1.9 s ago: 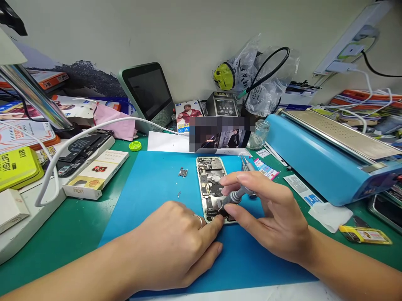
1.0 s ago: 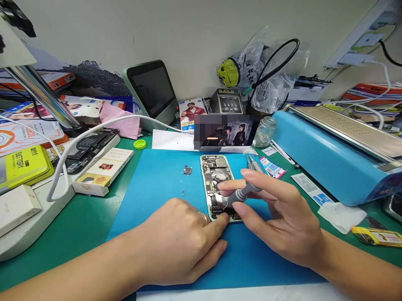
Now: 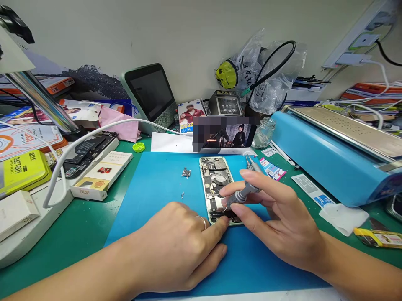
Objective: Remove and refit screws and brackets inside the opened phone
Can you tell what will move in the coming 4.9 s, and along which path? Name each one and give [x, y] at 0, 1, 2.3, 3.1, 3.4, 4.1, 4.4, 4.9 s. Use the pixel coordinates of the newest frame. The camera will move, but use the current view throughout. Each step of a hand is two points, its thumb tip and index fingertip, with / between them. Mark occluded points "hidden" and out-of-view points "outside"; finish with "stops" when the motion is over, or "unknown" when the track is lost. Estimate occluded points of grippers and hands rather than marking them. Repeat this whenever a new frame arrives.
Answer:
right hand: [236, 206]/[244, 172] [236, 206]/[240, 170] [234, 202]/[239, 165] [240, 206]/[240, 177] [244, 204]/[242, 176] [239, 207]/[237, 187] stops

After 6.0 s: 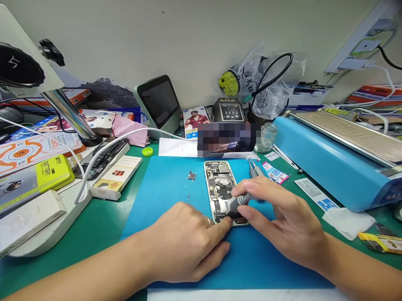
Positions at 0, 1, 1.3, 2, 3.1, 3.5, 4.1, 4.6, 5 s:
right hand: [243, 207]/[240, 187] [242, 209]/[242, 185] [241, 207]/[243, 180] [242, 207]/[243, 180] [241, 205]/[241, 177] [240, 206]/[241, 178] [243, 206]/[239, 182] stops

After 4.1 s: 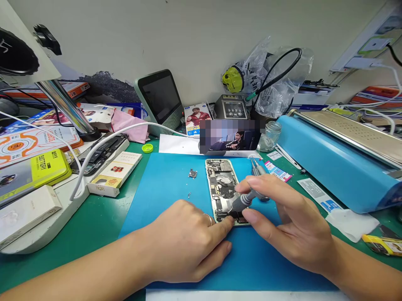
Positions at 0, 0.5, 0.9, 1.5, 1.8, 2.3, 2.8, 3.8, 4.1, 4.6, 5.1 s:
left hand: [229, 245]/[225, 234] [229, 245]/[225, 235] [229, 245]/[225, 235] [229, 243]/[231, 225] [230, 243]/[231, 224] [228, 245]/[232, 231] [229, 244]/[232, 231] [228, 244]/[227, 232] [228, 244]/[227, 231] [228, 245]/[230, 224] [229, 245]/[229, 226]

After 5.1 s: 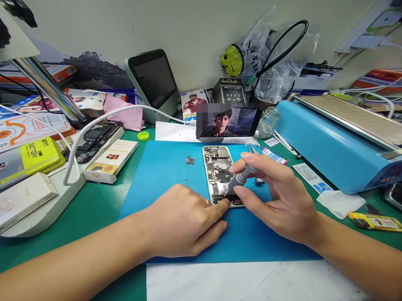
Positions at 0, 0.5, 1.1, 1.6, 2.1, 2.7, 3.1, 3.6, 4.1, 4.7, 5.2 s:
gray precision screwdriver: [241, 178] [241, 177] [241, 176] [243, 178] [243, 181] [243, 180] [243, 179] [247, 172] [255, 168] [259, 167] [257, 170]
right hand: [240, 187]/[244, 153] [235, 188]/[243, 153] [237, 185]/[243, 150] [239, 188]/[246, 154] [240, 191]/[248, 161] [242, 188]/[248, 155] [240, 188]/[244, 152] [241, 180]/[251, 146] [247, 178]/[262, 141] [251, 175]/[270, 138] [247, 178]/[257, 146]

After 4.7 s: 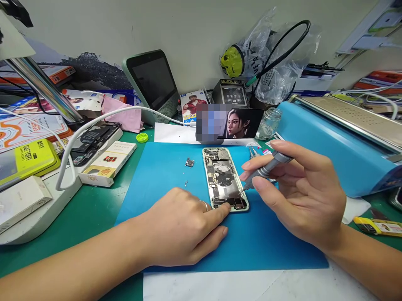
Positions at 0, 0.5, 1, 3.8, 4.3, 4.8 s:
gray precision screwdriver: [263, 171] [260, 174] [260, 176] [273, 181] [273, 180] [274, 183]
right hand: [254, 179]/[274, 141] [249, 182]/[260, 149] [250, 185]/[262, 151] [263, 193]/[279, 156] [263, 192]/[281, 155] [262, 199]/[288, 158]

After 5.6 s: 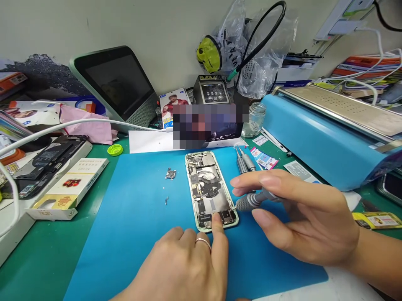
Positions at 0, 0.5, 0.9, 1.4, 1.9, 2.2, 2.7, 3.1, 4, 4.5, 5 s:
left hand: [248, 287]/[219, 217] [246, 284]/[220, 216] [252, 295]/[221, 217] [247, 284]/[220, 216] [246, 288]/[220, 217] [249, 289]/[220, 217] [250, 298]/[219, 218] [252, 298]/[220, 212] [249, 293]/[220, 213] [250, 296]/[220, 213] [252, 297]/[219, 212]
right hand: [253, 208]/[262, 181] [254, 204]/[266, 176] [253, 203]/[262, 175] [256, 206]/[261, 180] [249, 202]/[257, 176] [250, 201]/[261, 172] [244, 203]/[256, 176] [252, 202]/[264, 179] [246, 199]/[255, 172] [244, 197]/[257, 173] [246, 195]/[251, 166]

